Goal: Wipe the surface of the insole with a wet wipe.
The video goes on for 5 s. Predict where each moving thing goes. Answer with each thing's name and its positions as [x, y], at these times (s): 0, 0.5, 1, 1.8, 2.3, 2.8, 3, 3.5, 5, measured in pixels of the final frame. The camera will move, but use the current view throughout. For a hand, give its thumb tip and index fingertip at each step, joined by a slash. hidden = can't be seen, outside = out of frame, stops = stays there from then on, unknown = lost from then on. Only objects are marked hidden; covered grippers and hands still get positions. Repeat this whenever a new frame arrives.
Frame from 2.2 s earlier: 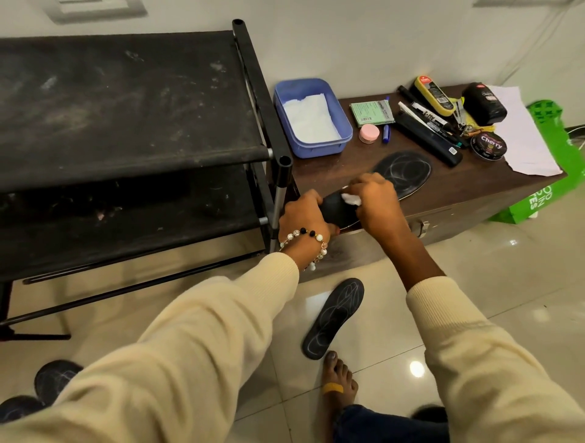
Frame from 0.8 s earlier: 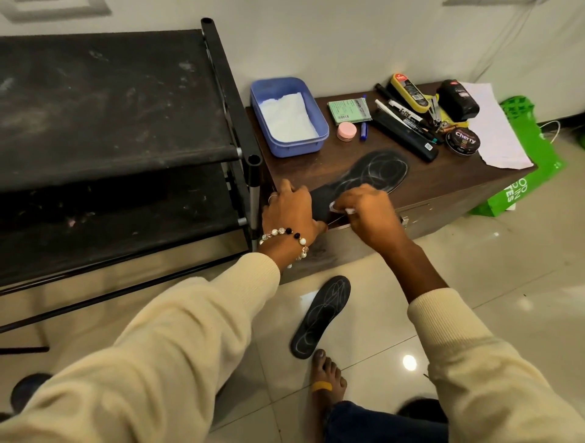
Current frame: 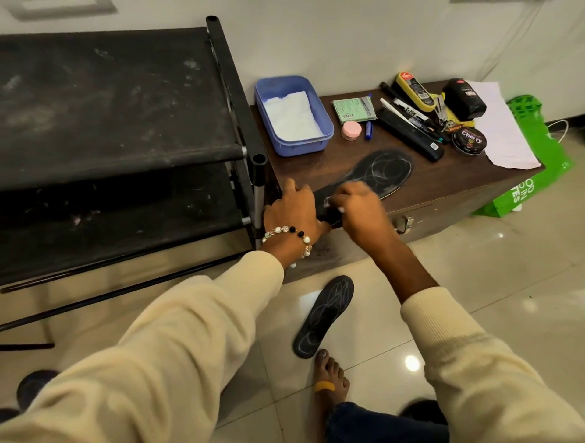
white wet wipe: [335, 206] [351, 194] [340, 197] [336, 196] [345, 202] [365, 205] [359, 210] [370, 203] [342, 194]
left hand: [327, 224]/[306, 196] [328, 227]/[306, 195] [326, 225]/[306, 197] [329, 226]/[305, 188] [330, 227]/[309, 190] [334, 222]/[309, 203] [338, 217]/[315, 195] [338, 219]/[315, 201] [336, 222]/[315, 205]
right hand: [335, 205]/[327, 191] [355, 196]/[350, 185] [343, 193]/[339, 187] [338, 203]/[329, 185] [345, 205]/[339, 187] [370, 206]/[357, 195] [366, 209]/[350, 200] [372, 206]/[362, 196] [341, 195]/[329, 182]

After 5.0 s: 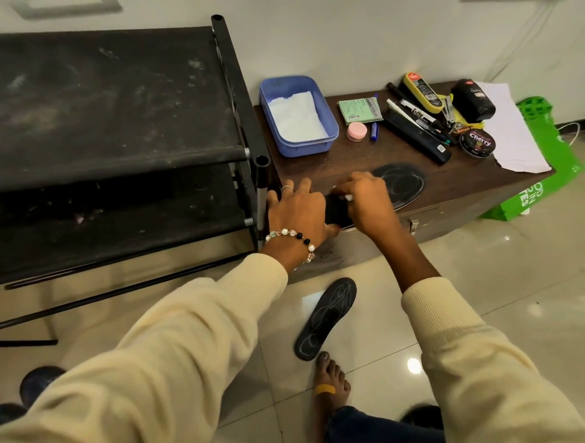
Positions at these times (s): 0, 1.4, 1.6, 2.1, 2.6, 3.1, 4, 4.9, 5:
white wet wipe: [346, 196] [350, 222] [398, 209] [364, 214] [363, 217] [358, 213] [356, 197] [379, 190] [359, 197]
left hand: [340, 225]/[319, 207] [341, 227]/[318, 205] [341, 227]/[317, 204] [349, 225]/[333, 196] [349, 228]/[329, 201] stops
right hand: [345, 197]/[333, 184] [350, 217]/[334, 206] [398, 209]/[386, 199] [362, 215]/[356, 203] [358, 211]/[344, 202] [352, 210]/[340, 201] [354, 197]/[340, 187] [383, 190]/[374, 179] [357, 195]/[350, 182]

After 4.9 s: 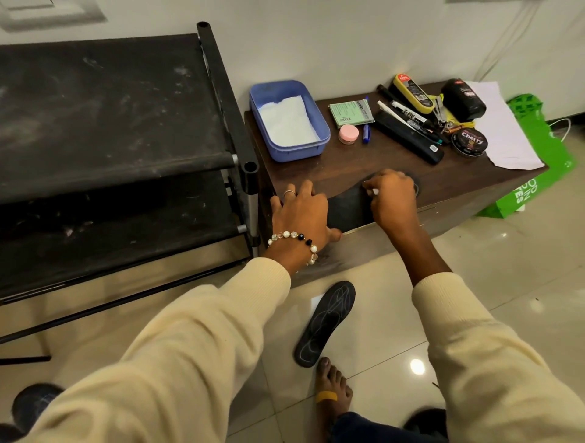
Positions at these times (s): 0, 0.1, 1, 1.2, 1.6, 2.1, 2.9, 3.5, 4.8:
white wet wipe: [373, 192] [352, 199] [418, 203] [395, 207] [395, 210] [390, 213] [369, 200] [382, 190] [384, 179]
left hand: [342, 233]/[323, 203] [340, 232]/[322, 205] [346, 231]/[320, 205] stops
right hand: [377, 191]/[368, 181] [351, 198]/[343, 184] [411, 202]/[406, 192] [394, 208]/[387, 191] [397, 211]/[385, 197] [388, 212]/[376, 203] [369, 197]/[356, 185] [387, 189]/[379, 176] [383, 179]/[380, 173]

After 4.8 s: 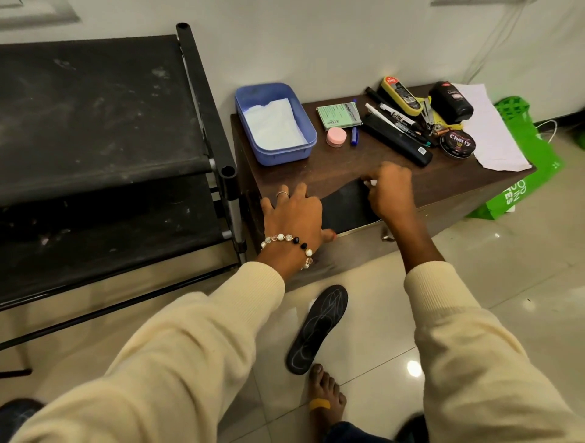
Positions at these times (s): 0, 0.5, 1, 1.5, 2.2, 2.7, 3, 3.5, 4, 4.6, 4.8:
black insole: [344, 206] [344, 207] [342, 208] [344, 206] [344, 207] [338, 209] [340, 208] [341, 207] [339, 202] [425, 220] [436, 275]
white wet wipe: [372, 183] [405, 184] [371, 201] [387, 206] [390, 217] [399, 187] [361, 193] [366, 207] [379, 259] [450, 314] [467, 364]
left hand: [337, 233]/[316, 207] [337, 233]/[316, 207] [338, 234]/[316, 208] [338, 234]/[315, 208] [338, 235]/[316, 208] [318, 249]/[303, 212] [319, 248]/[302, 212] [318, 246]/[302, 210] [321, 246]/[294, 211] [386, 248]/[381, 233] [389, 304]/[401, 291]
right hand: [371, 182]/[369, 177] [413, 186]/[406, 178] [374, 200]/[358, 188] [389, 206]/[378, 190] [393, 214]/[382, 199] [403, 184]/[400, 174] [355, 194]/[345, 183] [375, 213]/[364, 199] [379, 233]/[370, 229] [428, 263]/[429, 269] [444, 316]/[442, 317]

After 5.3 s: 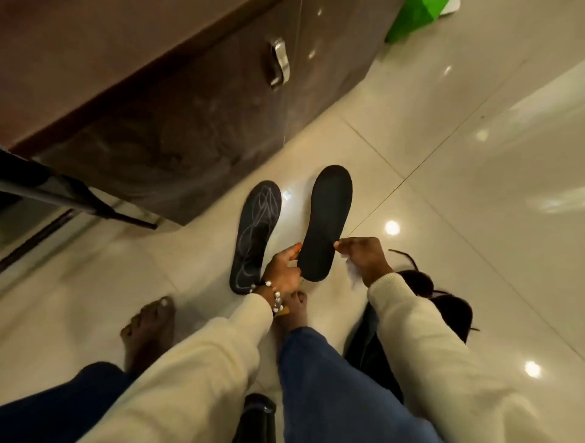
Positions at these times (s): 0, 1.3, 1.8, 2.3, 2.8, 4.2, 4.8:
black insole: [326, 222] [311, 233] stops
black insole with white scribbles: [254, 237] [263, 229] [322, 132] outside outside outside outside
white wet wipe: [353, 270] [287, 263] [370, 209] [185, 66] [119, 54] [35, 81] [8, 59]
left hand: [299, 265]/[300, 241] [242, 251]/[246, 237] [285, 167]/[283, 140] outside [60, 94]/outside [17, 85]/outside [32, 90]/outside
right hand: [333, 241]/[334, 243] [270, 239]/[269, 244] [335, 162]/[326, 160] outside outside [25, 84]/[17, 73] [14, 66]/outside

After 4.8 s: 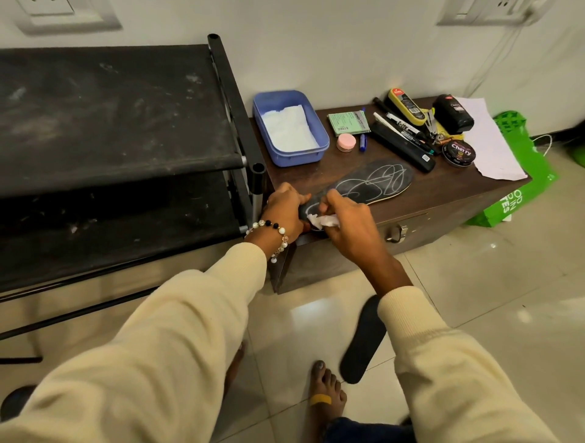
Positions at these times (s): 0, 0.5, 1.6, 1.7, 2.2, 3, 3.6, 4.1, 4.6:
white wet wipe: [323, 220] [314, 219] [308, 202] [308, 206] [316, 200] [327, 197] [350, 212] [316, 198] [319, 205]
left hand: [309, 223]/[307, 191] [310, 229]/[308, 191] [311, 227]/[296, 175] [310, 224]/[292, 173] [315, 231]/[301, 184] [314, 224]/[307, 200] [315, 227]/[304, 204] [323, 225]/[306, 208] [324, 227]/[311, 207]
right hand: [323, 222]/[322, 209] [310, 218]/[302, 210] [310, 206]/[309, 189] [308, 209]/[305, 194] [319, 199]/[309, 192] [328, 196]/[325, 191] [350, 211]/[336, 208] [321, 211]/[310, 195] [323, 200]/[314, 194]

